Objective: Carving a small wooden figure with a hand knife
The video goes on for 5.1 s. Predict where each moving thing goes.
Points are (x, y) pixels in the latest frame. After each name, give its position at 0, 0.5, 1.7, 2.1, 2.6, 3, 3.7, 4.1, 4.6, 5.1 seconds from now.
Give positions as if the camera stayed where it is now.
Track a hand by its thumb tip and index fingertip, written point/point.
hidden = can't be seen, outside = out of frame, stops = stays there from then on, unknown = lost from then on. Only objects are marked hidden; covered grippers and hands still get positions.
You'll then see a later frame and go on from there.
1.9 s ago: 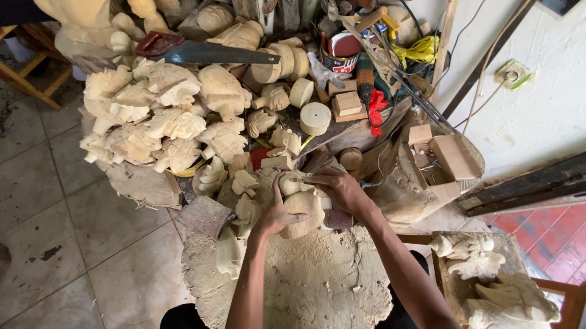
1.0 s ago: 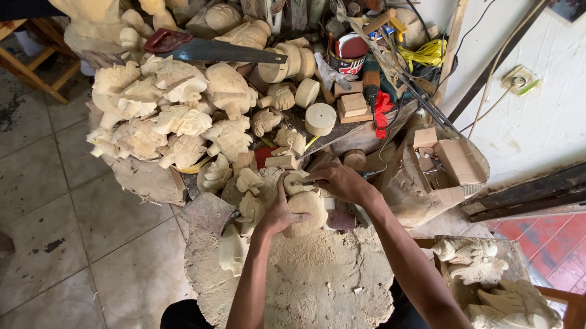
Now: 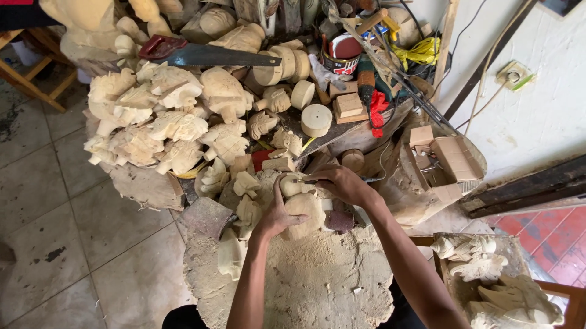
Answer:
left hand: (309, 218)/(285, 171) (309, 218)/(285, 171) (311, 216)/(286, 169) (306, 219)/(286, 171) (317, 197)/(291, 171) (320, 200)/(298, 170) (310, 203)/(291, 171) stops
right hand: (312, 185)/(303, 178) (311, 190)/(301, 185) (306, 187)/(300, 186) (313, 184)/(308, 175) (317, 187)/(312, 178) (321, 189)/(316, 178) (318, 195)/(312, 189) (317, 190)/(311, 183) stops

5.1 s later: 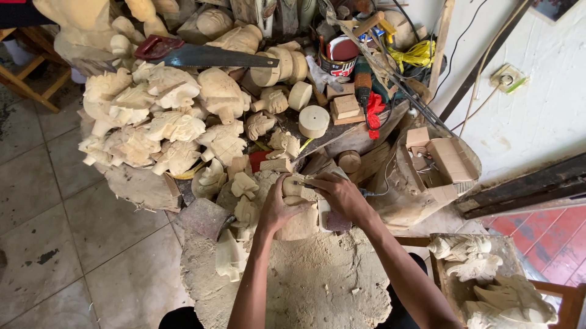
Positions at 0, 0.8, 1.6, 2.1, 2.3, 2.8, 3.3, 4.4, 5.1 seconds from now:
corded rotary carving tool: (329, 188) (329, 187) (329, 194) (330, 196) (329, 196) (329, 195) (328, 195) (332, 189) (333, 205)

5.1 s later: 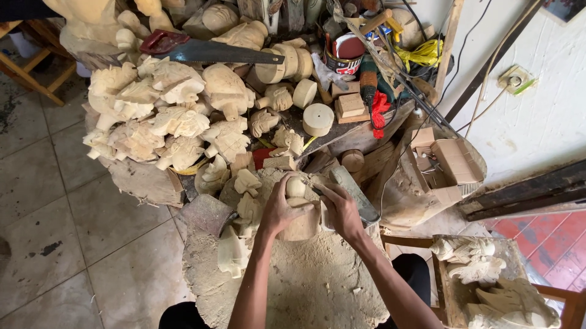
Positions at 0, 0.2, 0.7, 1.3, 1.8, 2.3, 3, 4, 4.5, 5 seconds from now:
corded rotary carving tool: (336, 203) (336, 204) (336, 201) (334, 198) (336, 195) (334, 190) (331, 185) (333, 199) (335, 197) (336, 193)
right hand: (320, 198)/(316, 188) (321, 199)/(316, 190) (320, 194)/(315, 187) (315, 196)/(309, 188) (318, 192)/(312, 188) (316, 186)/(309, 183) (310, 184)/(304, 183) (318, 202)/(311, 196) (321, 197)/(313, 193) (320, 195)/(313, 193)

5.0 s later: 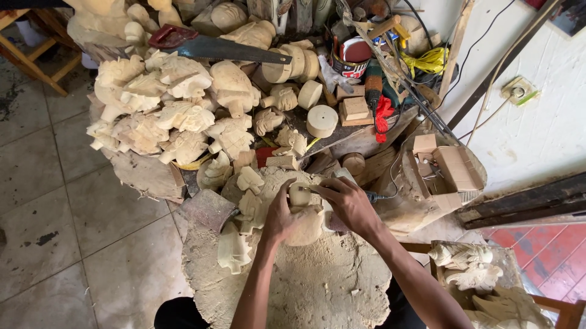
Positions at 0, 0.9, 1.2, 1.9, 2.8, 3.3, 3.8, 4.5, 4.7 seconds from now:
pale wooden figure with a round head: (302, 210) (302, 204) (301, 204) (301, 203) (302, 203) (310, 193) (306, 187) stops
corded rotary carving tool: (339, 194) (340, 196) (341, 195) (342, 211) (336, 190) (354, 184) (351, 186) (351, 181) (351, 179)
left hand: (314, 209)/(294, 182) (313, 209)/(301, 188) (317, 207)/(301, 188) (316, 214)/(298, 187) (312, 214)/(298, 185) (322, 205)/(311, 177) (314, 196)/(303, 171) stops
right hand: (323, 195)/(317, 193) (325, 199)/(318, 197) (329, 197)/(319, 192) (328, 212)/(322, 203) (317, 194)/(308, 194) (332, 188)/(325, 187) (336, 188)/(327, 187) (331, 182)/(323, 184) (330, 184)/(325, 185)

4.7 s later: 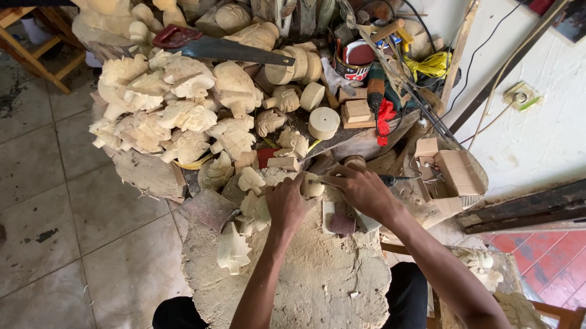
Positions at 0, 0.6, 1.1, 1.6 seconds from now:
corded rotary carving tool: (353, 181) (352, 185) (347, 199) (344, 210)
right hand: (333, 186)/(327, 187) (333, 188)/(326, 189) (326, 199)/(323, 199) (323, 206)/(318, 200)

